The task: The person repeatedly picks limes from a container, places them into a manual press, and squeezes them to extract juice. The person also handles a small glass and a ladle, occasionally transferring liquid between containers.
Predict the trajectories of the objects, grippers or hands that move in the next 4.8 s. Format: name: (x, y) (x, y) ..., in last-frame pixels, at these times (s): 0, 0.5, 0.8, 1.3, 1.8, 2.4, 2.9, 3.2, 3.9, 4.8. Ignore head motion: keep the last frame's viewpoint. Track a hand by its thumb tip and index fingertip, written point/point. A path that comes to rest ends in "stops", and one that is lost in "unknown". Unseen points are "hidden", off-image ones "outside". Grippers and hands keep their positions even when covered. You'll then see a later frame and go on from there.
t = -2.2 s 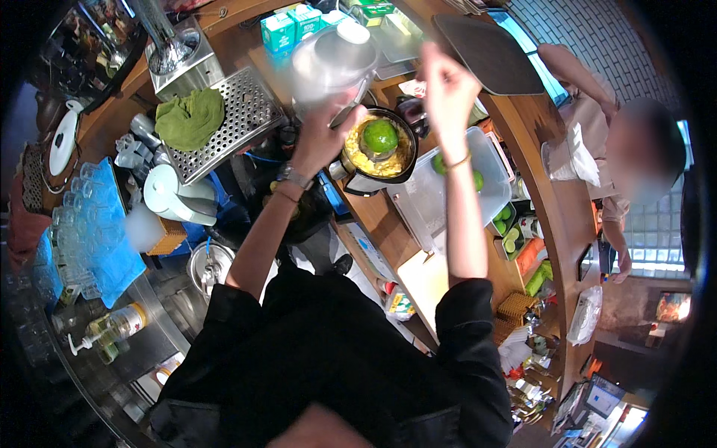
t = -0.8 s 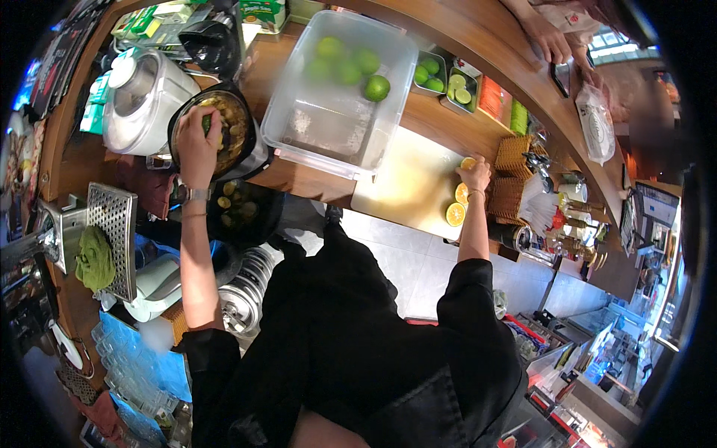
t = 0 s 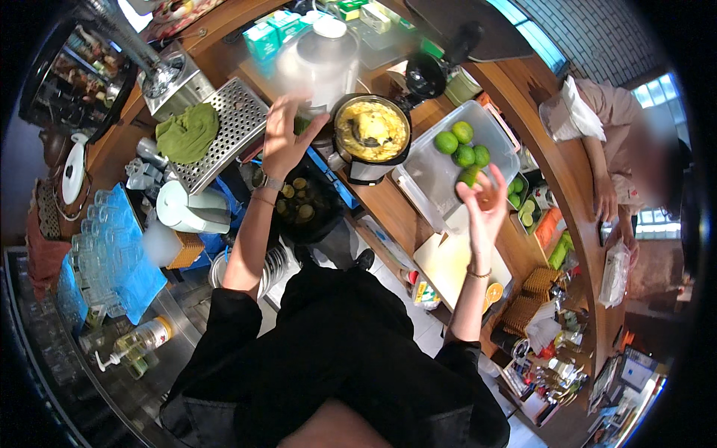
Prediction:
green citrus half: (470, 179) (347, 162) (291, 183) (255, 214) (245, 213) (376, 111) (376, 116) hidden hidden hidden
black and steel lever citrus press: (371, 134) (371, 134) (371, 134) (371, 134) (371, 134) (371, 134) (379, 132) stops
clump of citrus pulp: hidden hidden (370, 124) (376, 119) (295, 162) hidden hidden hidden hidden hidden
left hand: (321, 114)/(312, 98) (360, 188)/(350, 136) (317, 201)/(296, 163) (264, 218)/(254, 198) (229, 218)/(237, 197) (389, 125)/(375, 88) (391, 131)/(373, 93) (360, 129)/(344, 100) (369, 100)/(365, 79) (280, 83)/(287, 67)
right hand: (459, 188)/(490, 166) (366, 150)/(366, 137) (370, 136)/(373, 108) (379, 127)/(376, 112) (298, 165)/(293, 148) (494, 28)/(520, 36) (406, 14)/(403, 41) (313, 115)/(326, 124) (308, 149)/(311, 136) (317, 108)/(330, 118)

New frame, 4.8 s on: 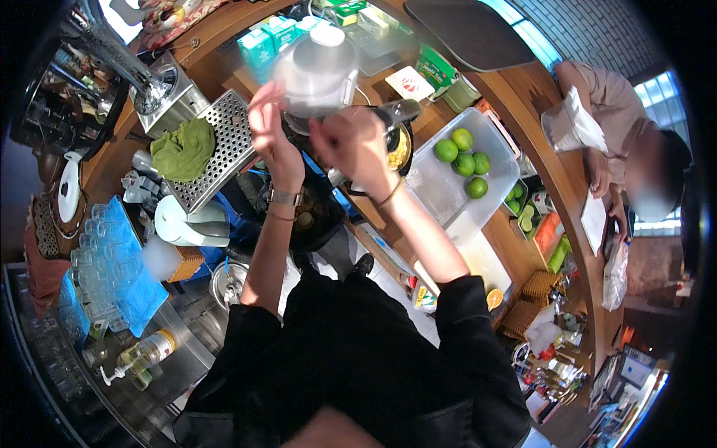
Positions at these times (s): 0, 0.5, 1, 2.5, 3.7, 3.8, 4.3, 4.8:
green citrus half: (494, 298) (496, 295) (498, 293) (449, 230) (368, 137) (360, 136) (367, 138) (374, 140)
left hand: (276, 102)/(282, 83) (383, 133)/(383, 123) (378, 131)/(374, 126) (309, 152)/(297, 131) (394, 146)/(378, 112) (386, 146)/(365, 106) (378, 144)/(360, 115) (402, 149)/(376, 122)
right hand: (315, 126)/(329, 136) (505, 67)/(501, 63) (503, 280)/(513, 285) (441, 225)/(456, 203) (458, 15)/(457, 26) (380, 39)/(386, 63) (326, 112)/(342, 127) (396, 41)/(392, 77)

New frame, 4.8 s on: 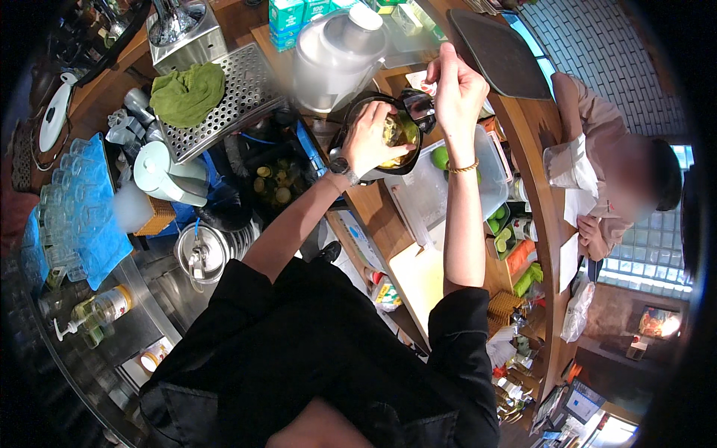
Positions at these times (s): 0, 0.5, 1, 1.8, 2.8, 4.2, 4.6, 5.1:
green citrus half: (401, 129) (400, 122) (387, 124) (385, 129) (396, 130) (375, 108) (383, 109) (391, 120)
left hand: (411, 145)/(393, 113) (409, 140)/(403, 105) (400, 141)/(379, 93) (390, 144)/(380, 109) (403, 143)/(402, 111) (384, 143)/(376, 120) (396, 114)/(370, 104) (397, 134)/(396, 103)
right hand: (449, 44)/(430, 75) (482, 37)/(457, 60) (398, 59)/(400, 87) (454, 50)/(429, 79) (468, 49)/(447, 77) (464, 45)/(440, 74) (468, 40)/(443, 69) (471, 40)/(446, 67)

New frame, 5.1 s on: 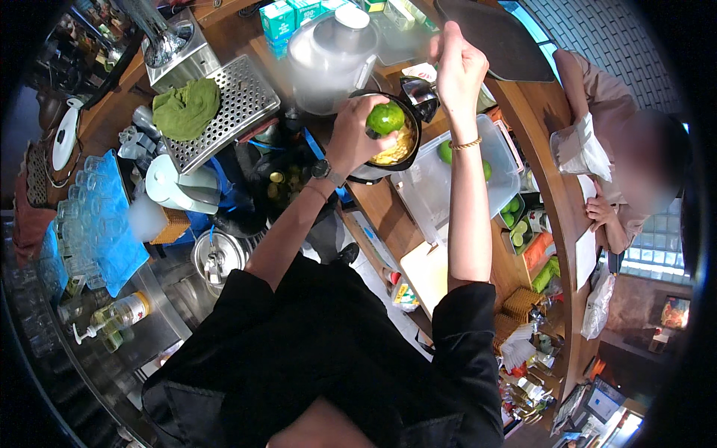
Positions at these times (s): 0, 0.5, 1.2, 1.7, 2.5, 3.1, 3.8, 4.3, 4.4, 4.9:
left hand: (394, 132)/(388, 100) (396, 136)/(376, 103) (383, 133)/(364, 107) (377, 90)/(369, 69) (371, 107)/(364, 92) (401, 132)/(401, 114) (394, 132)/(396, 126) (396, 134)/(396, 130) (398, 132)/(397, 126) (394, 130)/(393, 120)
right hand: (451, 25)/(431, 57) (353, 86)/(363, 97) (324, 110)/(335, 123) (315, 136)/(317, 121) (305, 152)/(310, 129) (463, 20)/(452, 48) (506, 192)/(501, 176) (491, 213)/(483, 198) (493, 217)/(487, 200) (487, 227)/(481, 209)

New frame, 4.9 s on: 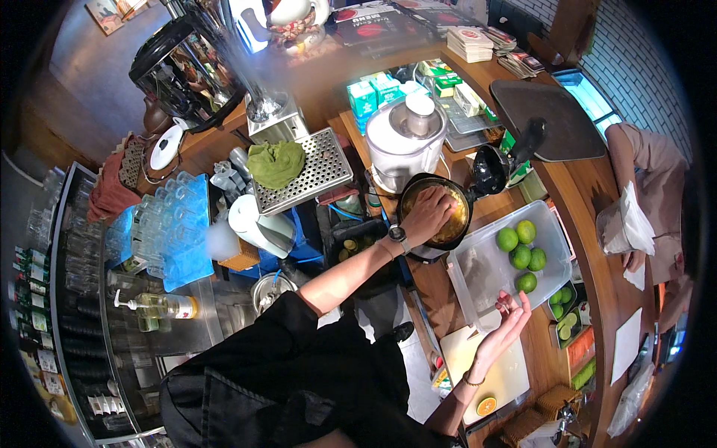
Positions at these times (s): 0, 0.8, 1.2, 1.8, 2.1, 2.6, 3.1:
small glass of juice: (181, 306) (181, 306) (181, 306) (181, 306) (181, 312) (241, 281) (396, 245)
left hand: (451, 211)/(451, 202) (361, 222)/(357, 208) (318, 163)/(307, 150) (201, 247)/(182, 255) (188, 300)/(172, 324) (255, 286)/(226, 269) (398, 263)/(390, 223)
right hand: (521, 309)/(521, 293) (501, 305)/(499, 287) (442, 255)/(442, 239) (353, 209)/(355, 198) (348, 218)/(351, 209) (387, 269)/(398, 251) (406, 266)/(410, 242)

